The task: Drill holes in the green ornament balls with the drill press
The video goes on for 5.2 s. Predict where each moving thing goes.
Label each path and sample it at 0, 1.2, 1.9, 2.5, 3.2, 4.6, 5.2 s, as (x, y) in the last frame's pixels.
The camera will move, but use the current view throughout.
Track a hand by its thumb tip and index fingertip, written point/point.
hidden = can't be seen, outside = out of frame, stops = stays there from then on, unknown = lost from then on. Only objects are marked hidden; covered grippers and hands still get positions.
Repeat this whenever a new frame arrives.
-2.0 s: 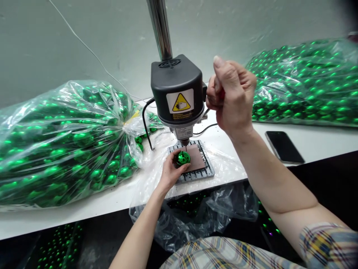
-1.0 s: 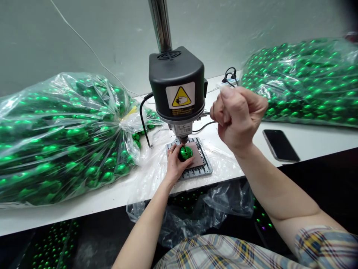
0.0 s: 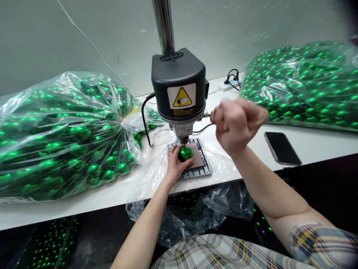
drill press feed lever: (210, 115) (206, 104) (210, 104) (210, 110) (210, 121) (207, 106) (210, 107)
green ornament ball: hidden (128, 142) (180, 152) (186, 154) (186, 153) hidden hidden
green ornament ball: hidden hidden hidden hidden hidden (133, 139) (175, 156)
left hand: (192, 158)/(185, 146) (135, 140)/(129, 136) (184, 156)/(178, 145) (192, 159)/(184, 146) (192, 159)/(184, 146) (143, 141)/(137, 137) (179, 159)/(173, 150)
right hand: (224, 88)/(229, 121) (211, 49)/(223, 91) (231, 35)/(225, 84) (223, 66)/(227, 105) (216, 136)/(231, 150) (216, 56)/(225, 96) (223, 47)/(226, 93)

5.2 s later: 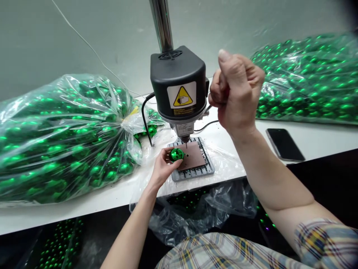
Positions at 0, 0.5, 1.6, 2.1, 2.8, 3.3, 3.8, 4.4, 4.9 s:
drill press feed lever: (211, 105) (212, 105) (212, 108) (212, 115) (212, 106) (209, 105) (209, 104) (210, 106) (214, 104)
green ornament ball: (177, 155) (184, 152) (188, 153) (187, 153) (186, 154) hidden hidden hidden hidden
green ornament ball: hidden hidden hidden hidden hidden hidden (148, 133) (158, 157) (181, 153)
left hand: (181, 159)/(175, 150) (190, 156)/(186, 145) (194, 156)/(187, 144) (194, 157)/(186, 144) (193, 156)/(184, 145) (148, 162)/(150, 156) (154, 133)/(153, 128) (149, 151)/(159, 148) (187, 156)/(178, 148)
right hand: (223, 41)/(227, 90) (232, 41)/(229, 89) (227, 56)/(225, 96) (226, 104)/(233, 130) (220, 43)/(225, 93) (216, 47)/(226, 92) (216, 52)/(225, 92) (219, 47)/(227, 92) (225, 43)/(227, 89)

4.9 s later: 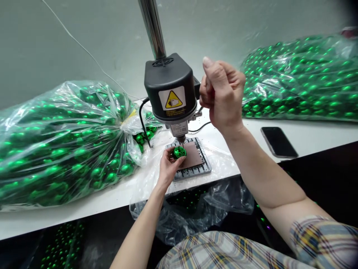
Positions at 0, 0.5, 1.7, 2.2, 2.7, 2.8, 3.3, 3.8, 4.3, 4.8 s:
drill press feed lever: (202, 105) (202, 107) (202, 118) (203, 121) (200, 108) (202, 103) (202, 105) (204, 104) stops
green ornament ball: (179, 153) (182, 154) (185, 153) (185, 153) (182, 157) (182, 158) (172, 174) (184, 200) (188, 205) hidden
left hand: (185, 156)/(176, 148) (187, 157)/(180, 148) (191, 157)/(183, 146) (191, 157)/(183, 146) unknown
right hand: (205, 55)/(214, 92) (206, 55)/(215, 91) (212, 118)/(224, 136) (208, 135)/(224, 145) (203, 59)/(214, 97) (199, 49)/(210, 84) (198, 56)/(211, 81) (203, 56)/(212, 80) (207, 52)/(212, 79) (209, 50)/(212, 77)

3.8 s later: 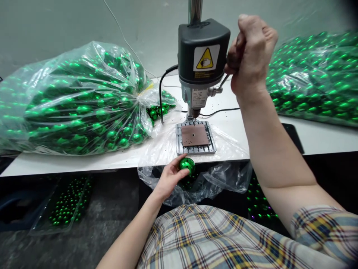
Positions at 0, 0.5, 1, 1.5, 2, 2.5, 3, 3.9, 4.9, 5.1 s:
clear plastic collection bag: (196, 176) (196, 176) (194, 176) (184, 169) (196, 198) (193, 186) stops
green ornament ball: (187, 167) (186, 179) hidden hidden hidden hidden hidden hidden hidden hidden
green ornament ball: hidden hidden hidden hidden hidden hidden (151, 111) (183, 131) (192, 130) (182, 130)
left hand: (188, 169)/(187, 157) (189, 188)/(184, 174) (181, 193)/(182, 197) (110, 147)/(108, 155) (149, 251)/(155, 230) (153, 120)/(158, 116) (154, 115)/(152, 107) (184, 129)/(180, 126) (196, 131)/(191, 123) (184, 129)/(173, 127)
right hand: (239, 21)/(243, 47) (246, 15)/(245, 43) (248, 13)/(245, 42) (242, 22)/(247, 44) (237, 16)/(242, 41) (234, 15)/(237, 53) (234, 14)/(238, 52) outside/(241, 49) outside/(244, 48) outside/(243, 48)

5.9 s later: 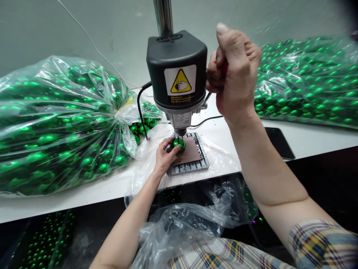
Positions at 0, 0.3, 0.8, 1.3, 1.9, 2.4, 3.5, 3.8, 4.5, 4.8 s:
drill press feed lever: (210, 93) (210, 93) (210, 93) (206, 108) (208, 113) (208, 116) (209, 95) (210, 97) (213, 97) (213, 96)
green ornament ball: hidden hidden hidden hidden hidden hidden (142, 128) (136, 141) (168, 143) (176, 144)
left hand: (180, 146)/(175, 138) (185, 149)/(181, 139) (190, 152)/(183, 140) (190, 152)/(183, 140) (190, 152)/(183, 141) (189, 152)/(182, 140) (145, 131)/(145, 125) (128, 135)/(136, 134) (171, 143)/(163, 137) (181, 147)/(173, 137)
right hand: outside/(227, 66) outside/(228, 66) (223, 7)/(228, 68) (220, 83)/(230, 119) (216, 127)/(228, 141) (212, 132)/(226, 146) (221, 36)/(228, 85) (223, 34)/(229, 85) (246, 13)/(230, 82) (250, 8)/(230, 82)

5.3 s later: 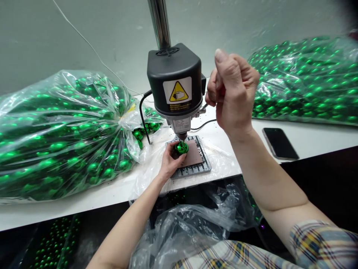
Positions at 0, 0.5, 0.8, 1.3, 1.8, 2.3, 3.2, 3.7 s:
drill press feed lever: (208, 104) (208, 103) (208, 105) (207, 112) (207, 111) (206, 109) (205, 103) (206, 104)
green ornament ball: hidden hidden hidden hidden hidden hidden (136, 139) (157, 142)
left hand: (187, 154)/(180, 144) (188, 154)/(181, 144) (191, 157)/(182, 146) (192, 157)/(182, 146) (191, 156)/(182, 146) (191, 156)/(181, 146) (142, 146)/(141, 141) (145, 143)/(151, 142)
right hand: (221, 42)/(224, 89) (229, 35)/(225, 89) (220, 50)/(225, 93) (217, 91)/(227, 123) unknown

